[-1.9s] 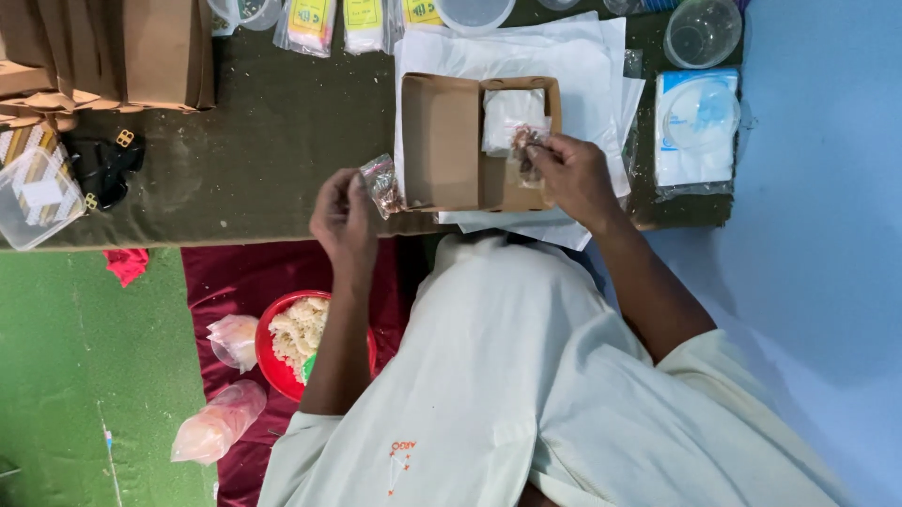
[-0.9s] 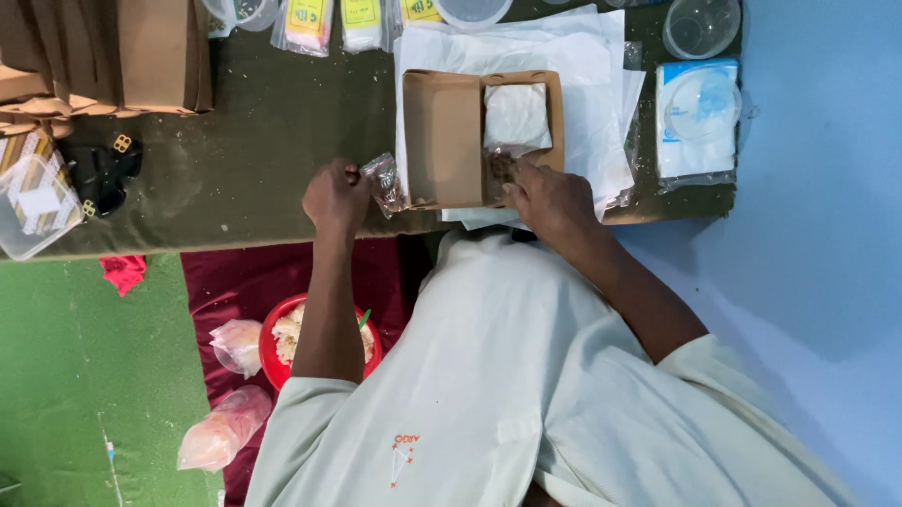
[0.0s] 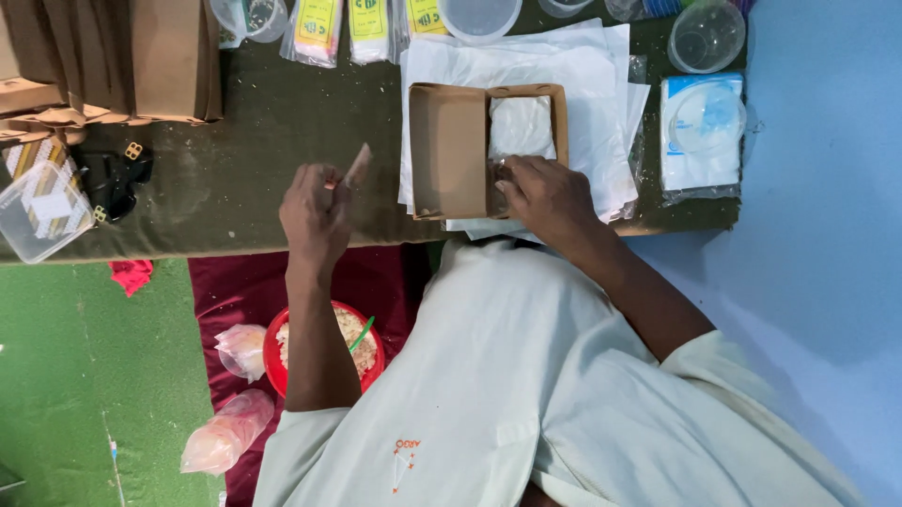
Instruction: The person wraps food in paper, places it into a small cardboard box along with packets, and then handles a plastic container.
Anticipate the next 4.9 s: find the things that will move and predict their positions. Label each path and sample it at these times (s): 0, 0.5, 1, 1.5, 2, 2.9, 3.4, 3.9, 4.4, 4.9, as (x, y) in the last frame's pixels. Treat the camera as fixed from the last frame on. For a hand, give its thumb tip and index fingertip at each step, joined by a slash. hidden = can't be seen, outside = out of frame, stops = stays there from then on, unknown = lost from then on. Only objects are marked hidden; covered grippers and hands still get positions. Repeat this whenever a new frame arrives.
small brown cardboard box: (488, 151) (488, 151) (488, 151) (487, 149) (490, 148) (510, 144) (520, 141) (520, 143) stops
small clear food packet: (354, 170) (446, 204) (549, 157) (537, 182) (534, 185) (534, 185) (534, 185) hidden hidden hidden
left hand: (342, 182)/(338, 179) (423, 195)/(415, 190) (424, 173)/(414, 161) (432, 186)/(408, 171) (441, 185)/(416, 156) (496, 224)/(469, 185) (492, 217)/(489, 179) (490, 219)/(489, 185) (498, 220)/(493, 188) (505, 219)/(482, 174)
right hand: (503, 183)/(505, 163) (472, 208)/(481, 143) (563, 149)/(553, 141) (553, 174)/(555, 151) (556, 170)/(565, 134) (526, 67)/(524, 38) (505, 69)/(493, 69) (552, 89)/(546, 65) (576, 123)/(562, 89) (554, 152)/(575, 120)

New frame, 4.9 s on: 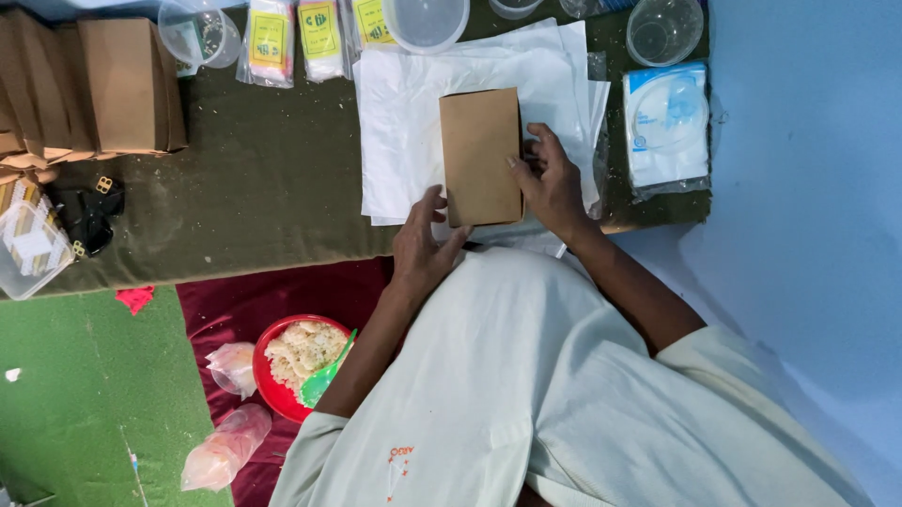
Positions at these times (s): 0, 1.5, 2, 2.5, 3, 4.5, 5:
small brown cardboard box: (481, 156) (484, 154) (391, 144) (308, 149) stops
white wrapping paper sheet: (417, 134) (417, 134) (417, 134) (417, 134) (420, 176) (455, 165) (467, 156)
left hand: (466, 230)/(439, 186) (463, 183)/(455, 178) (364, 177)/(357, 158) (283, 174)/(286, 163) (282, 168)/(284, 165) (384, 222)/(390, 223) (397, 221)/(403, 224)
right hand: (510, 158)/(530, 123) (514, 157)/(521, 138) (428, 148)/(430, 125) (341, 154)/(344, 137) (358, 190)/(372, 167) (482, 166)/(480, 179) (474, 176)/(475, 166)

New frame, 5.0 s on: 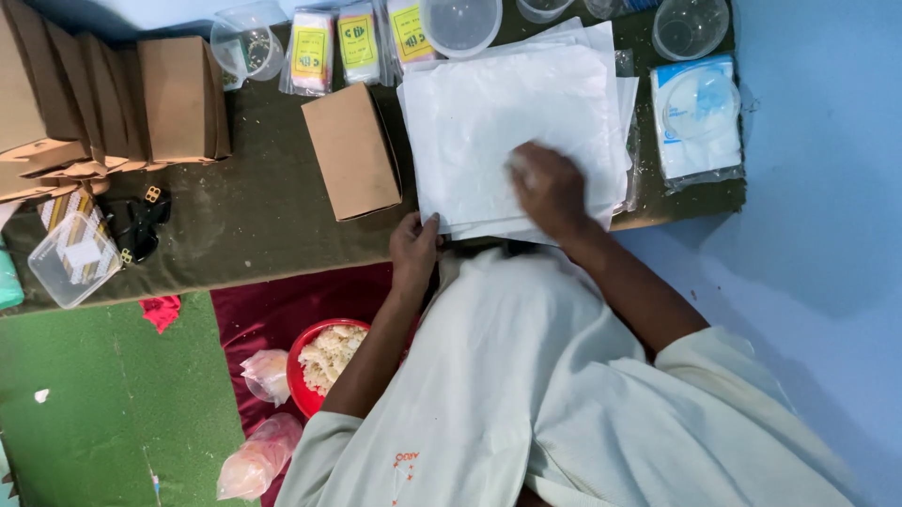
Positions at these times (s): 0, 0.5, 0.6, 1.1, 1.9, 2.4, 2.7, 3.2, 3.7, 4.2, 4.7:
small round clear plastic container: (700, 106) (700, 106) (700, 106) (700, 106) (712, 103) (497, 181) (417, 255) (394, 278) (380, 284) (367, 308) (409, 316)
left hand: (434, 216)/(438, 220) (444, 210)/(450, 218) (445, 209)/(448, 219) (443, 208)/(447, 219) (437, 219)/(419, 208) (438, 240)/(426, 221) (377, 264)/(392, 229) (370, 278)/(387, 235) (364, 282)/(378, 242) (347, 317)/(353, 273) (393, 355)/(404, 309)
right hand: (509, 168)/(511, 159) (578, 150)/(617, 125) (580, 154)/(617, 129) (556, 162)/(581, 132) (678, 134)/(681, 133) (512, 212)/(504, 200) (449, 272)/(440, 264) (419, 308)/(396, 271) (391, 328)/(371, 296) (389, 310)/(377, 279) (415, 290)/(409, 284)

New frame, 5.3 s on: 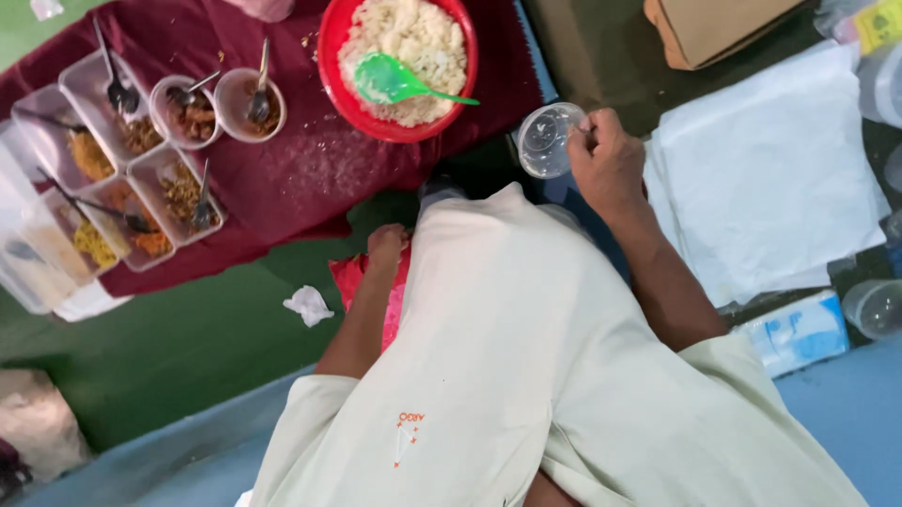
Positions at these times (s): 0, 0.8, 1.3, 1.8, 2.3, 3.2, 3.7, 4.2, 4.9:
small round clear plastic container: (552, 141) (556, 135) (505, 163) (487, 168) (436, 176) (326, 171) (318, 148) stops
left hand: (403, 226)/(405, 224) (399, 248)/(396, 252) (381, 261)/(385, 265) (387, 273)/(393, 277) (371, 270)/(377, 279) (336, 310)/(318, 304) (311, 301)/(295, 295) (305, 285)/(292, 278) (288, 291)/(286, 289)
right hand: (579, 129)/(589, 130) (574, 120)/(589, 119) (522, 144)/(527, 142) (496, 150)/(504, 148) (445, 154)/(450, 155) (336, 159)/(326, 140) (327, 150)/(325, 124) (329, 143)/(326, 117) (337, 150)/(331, 132)

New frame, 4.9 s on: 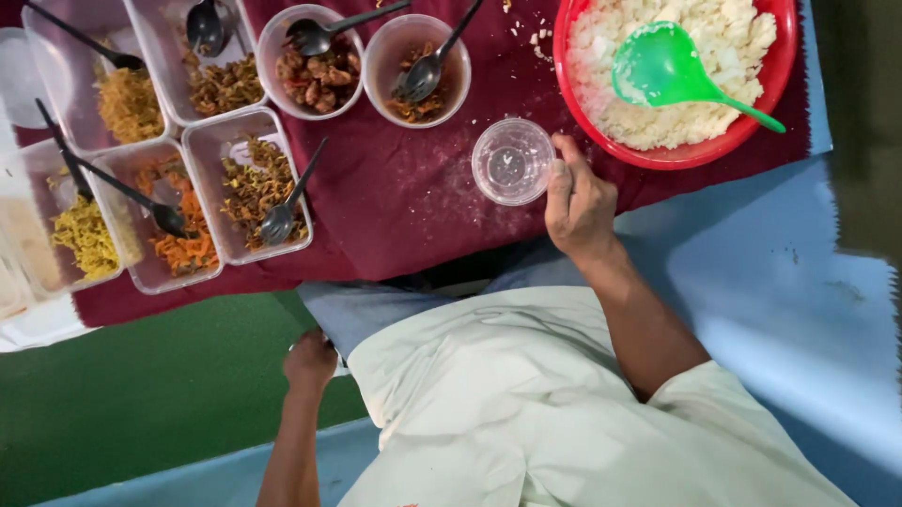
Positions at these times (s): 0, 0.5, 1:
left hand: (333, 345)/(328, 341) (335, 320)/(332, 314) (450, 291)/(453, 283)

